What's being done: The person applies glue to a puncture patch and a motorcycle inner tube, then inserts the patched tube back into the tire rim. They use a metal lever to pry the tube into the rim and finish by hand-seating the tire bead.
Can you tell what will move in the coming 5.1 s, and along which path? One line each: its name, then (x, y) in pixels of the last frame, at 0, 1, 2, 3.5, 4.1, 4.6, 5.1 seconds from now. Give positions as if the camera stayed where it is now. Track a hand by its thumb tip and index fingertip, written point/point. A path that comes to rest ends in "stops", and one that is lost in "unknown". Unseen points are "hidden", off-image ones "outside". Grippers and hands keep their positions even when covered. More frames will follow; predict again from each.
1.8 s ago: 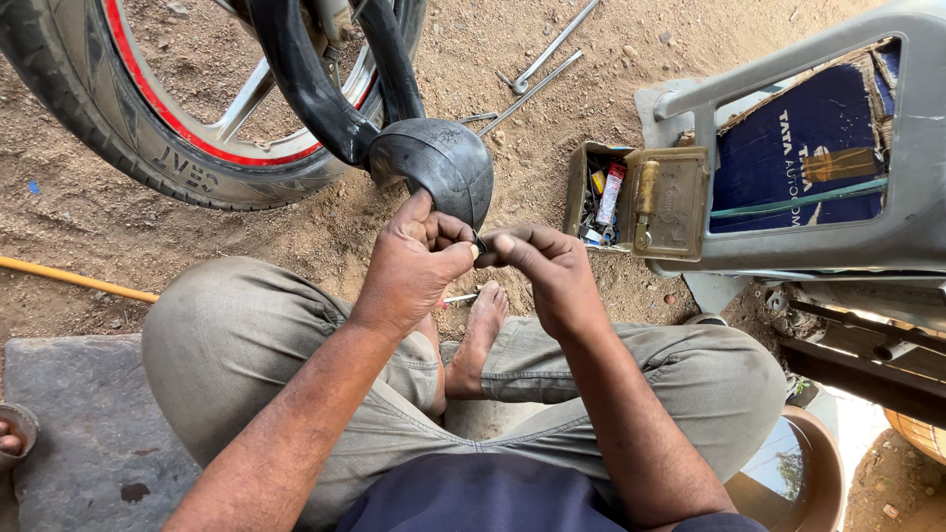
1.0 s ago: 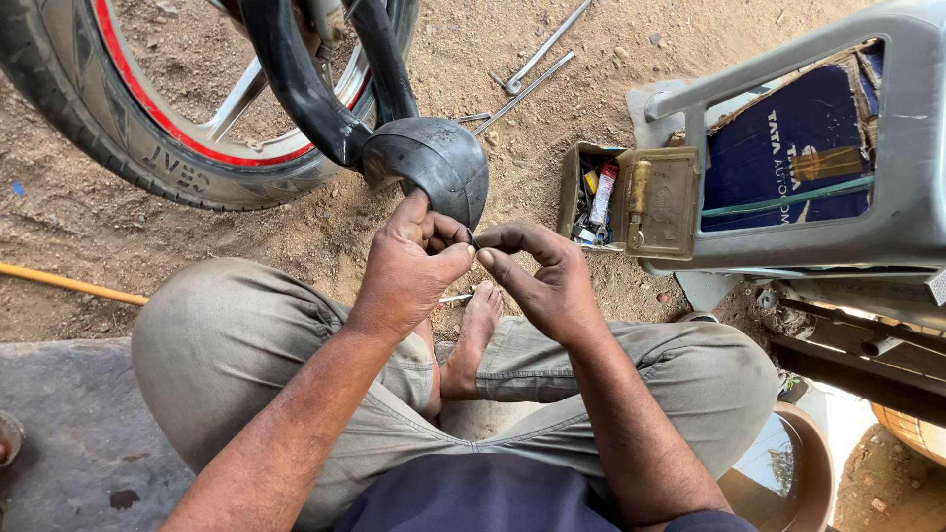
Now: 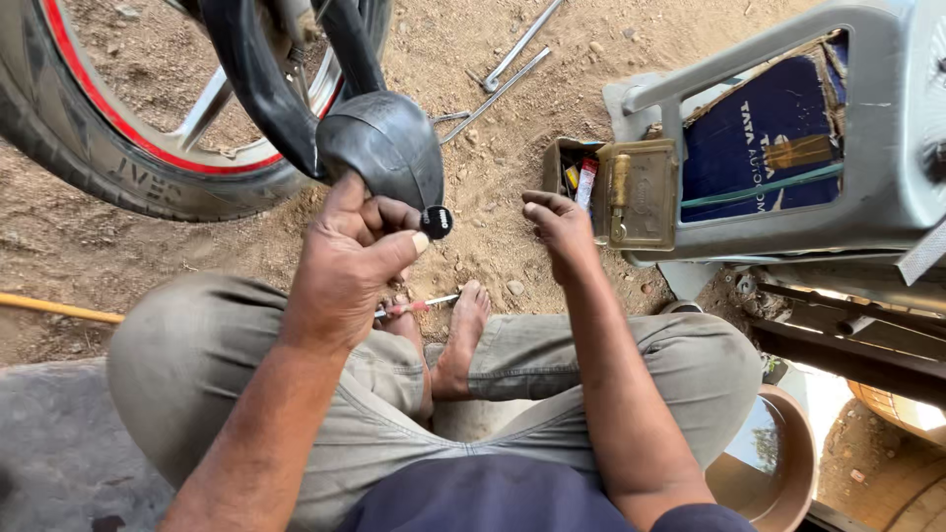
black rubber inner tube: (372, 136) (389, 153) (390, 153) (387, 155) (392, 156) (391, 155) (400, 156)
round black puncture patch: (436, 222) (478, 248) (463, 248) (471, 245) (470, 246) (472, 245) (468, 258)
left hand: (419, 245)/(406, 177) (453, 244)/(438, 193) (451, 248)/(435, 187) (451, 242)/(432, 195) (454, 250)/(438, 213) (454, 251)/(439, 209) (457, 257)/(450, 211)
right hand: (527, 209)/(523, 195) (496, 249)/(495, 230) (485, 245)/(471, 244) (488, 238)/(487, 228) (483, 246)/(487, 235) (485, 243)/(488, 232) (480, 246)/(478, 242)

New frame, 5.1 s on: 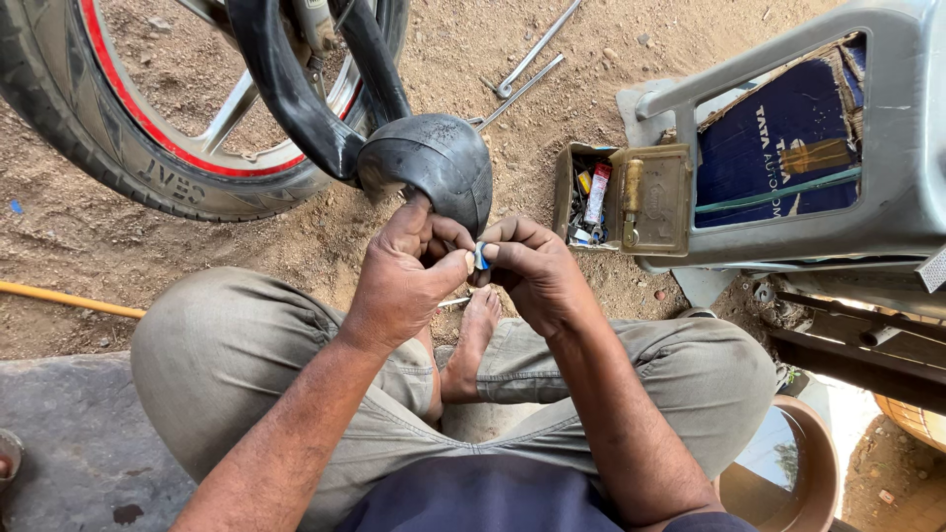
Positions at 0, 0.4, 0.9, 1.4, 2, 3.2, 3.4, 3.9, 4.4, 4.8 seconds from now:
black rubber inner tube: (418, 154) (407, 152) (410, 154) (410, 155) (414, 159) (398, 179) (398, 181) (398, 190) (377, 179) (385, 181)
round black puncture patch: (480, 256) (495, 237) (486, 240) (482, 245) (542, 214) (481, 130) (481, 133) (478, 135) (493, 230) (471, 239)
small blue patch backing film: (482, 259) (502, 240) hidden hidden (549, 217) (498, 129) (497, 131) (493, 133) (501, 219) (478, 229)
left hand: (470, 254)/(464, 209) (465, 237)/(451, 202) (466, 239)/(437, 184) (462, 238)/(445, 189) (458, 234)/(450, 211) (410, 206)/(426, 192) (397, 203)/(416, 185) (394, 210)/(424, 193) (396, 205)/(417, 198) (415, 201)/(433, 208)
right hand: (493, 244)/(490, 241) (507, 232)/(507, 227) (501, 239)/(504, 232) (501, 243)/(500, 238) (559, 215)/(567, 197) (499, 144)/(503, 139) (496, 146)/(501, 139) (494, 149)/(498, 144) (515, 231)/(513, 221) (491, 241)/(490, 235)

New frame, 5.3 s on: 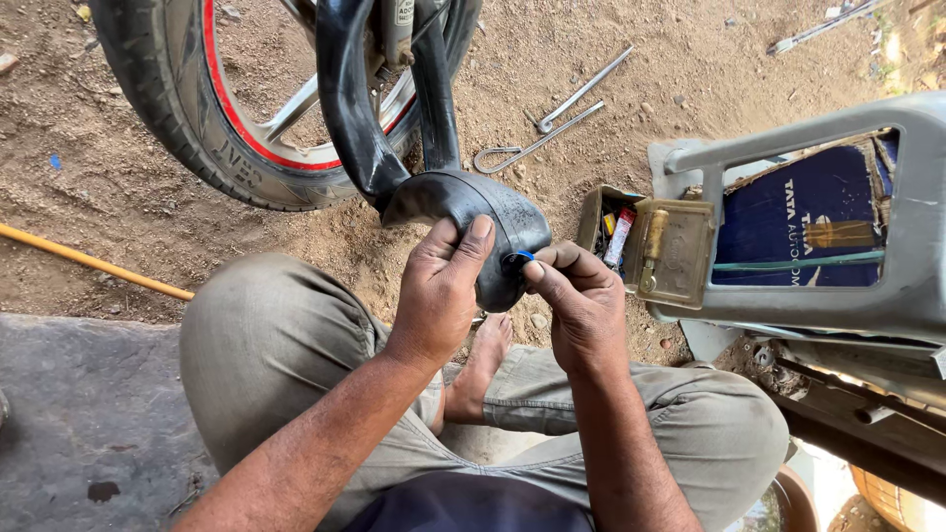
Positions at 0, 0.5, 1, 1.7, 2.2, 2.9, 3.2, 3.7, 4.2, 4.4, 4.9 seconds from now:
black rubber inner tube: (451, 197) (447, 196) (447, 197) (449, 200) (453, 200) (453, 199) (458, 193) (486, 122) (539, 65) (563, 41) (480, 71)
small blue patch backing film: (525, 256) (522, 253) (514, 265) (521, 249) (532, 254) (429, 217) stops
left hand: (480, 223)/(501, 232) (479, 224)/(500, 229) (475, 225)/(497, 233) (511, 265)/(506, 232) (498, 258)/(495, 225) (497, 235)/(492, 212) (489, 214)/(483, 198) (498, 69)/(483, 57) unknown
right hand: (533, 271)/(534, 263) (530, 270)/(534, 261) (520, 279)/(528, 271) (529, 262)/(534, 260) (549, 262)/(552, 252) (605, 256)/(617, 219) (699, 277)/(701, 242) (635, 306)/(634, 308) (606, 284)/(606, 295) (592, 262)/(590, 275) (622, 213)/(601, 229)

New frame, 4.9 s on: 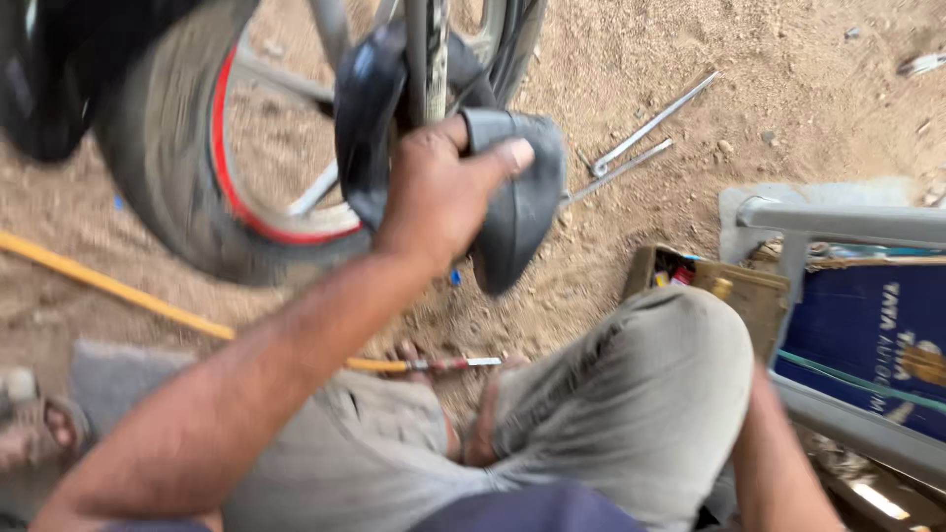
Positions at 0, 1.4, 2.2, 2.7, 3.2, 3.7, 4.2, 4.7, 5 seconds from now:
black rubber inner tube: (510, 185) (368, 37) (412, 54) (413, 56) (409, 38) (416, 12) (409, 6) (422, 36) (425, 31)
flat-tipped metal tire lever: (658, 118) (658, 118) (658, 118) (658, 142) (653, 131) (635, 117) (617, 358) (498, 342) (457, 315)
left hand: (522, 157)/(525, 144) (400, 55)/(431, 89) (452, 43)/(378, 29) (462, 48)/(383, 31) (444, 47)/(374, 24) (472, 37)/(393, 5) (466, 35)/outside (467, 49)/(392, 15) (466, 46)/(390, 16)
right hand: (686, 276)/(659, 289) (414, 28)/outside (624, 14)/(618, 44) (614, 184)/(619, 195) (622, 155)/(616, 162) (604, 155)/(592, 164) (557, 184)/(567, 148) (469, 210)/(465, 174) (441, 171)/(437, 141)

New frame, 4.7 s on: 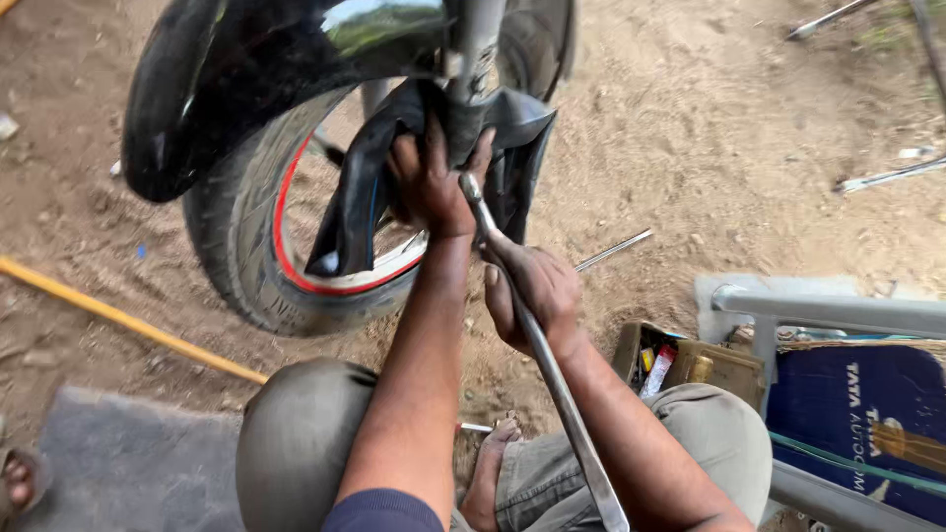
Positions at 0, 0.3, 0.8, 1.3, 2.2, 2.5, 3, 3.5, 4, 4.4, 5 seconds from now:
black rubber inner tube: (458, 118) (462, 115) (464, 117) (466, 118) (471, 119) (470, 119) (465, 111) (464, 108) (466, 112) (467, 104) (464, 97)
flat-tipped metal tire lever: (542, 355) (504, 332) (489, 327) (482, 308) (508, 315) (536, 294) (534, 262) (528, 287) (509, 296) (479, 294) (424, 313)
right hand: (498, 257)/(498, 228) (476, 225)/(477, 201) (459, 223)/(457, 192) (452, 217)/(451, 178) (473, 215)/(468, 185) (488, 208)/(483, 184) (499, 199)/(494, 175) (485, 208)/(478, 181) (476, 204)/(470, 178) (460, 202)/(458, 173) (438, 195)/(437, 163)

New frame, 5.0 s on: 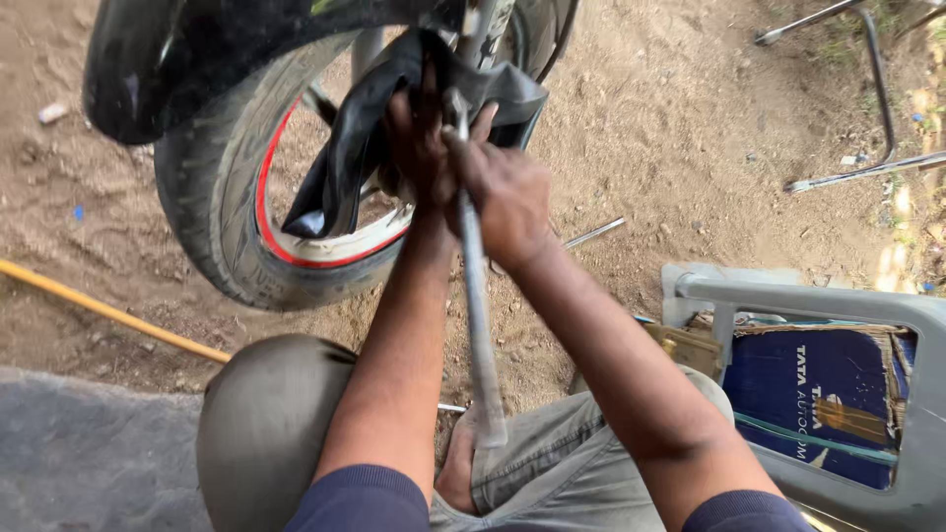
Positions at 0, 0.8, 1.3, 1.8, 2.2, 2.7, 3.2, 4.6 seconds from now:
black rubber inner tube: (461, 78) (465, 88) (461, 93) (461, 90) (459, 91) (466, 96) (437, 90) (450, 159)
flat-tipped metal tire lever: (473, 273) (483, 275) (507, 318) (519, 303) (488, 292) (565, 300) (620, 274) (648, 320)
left hand: (494, 117)/(433, 68) (501, 116)/(441, 73) (497, 120)/(436, 72) (489, 112)/(432, 78) (490, 116)/(431, 75) (494, 118)/(431, 70) (466, 129)/(429, 87) (408, 45)/(366, 6)
right hand: (439, 174)/(440, 141) (446, 181)/(450, 167) (453, 205)/(446, 179) (471, 199)/(460, 176) (444, 202)/(443, 172) (493, 202)/(486, 188) (573, 284)/(575, 301) unknown

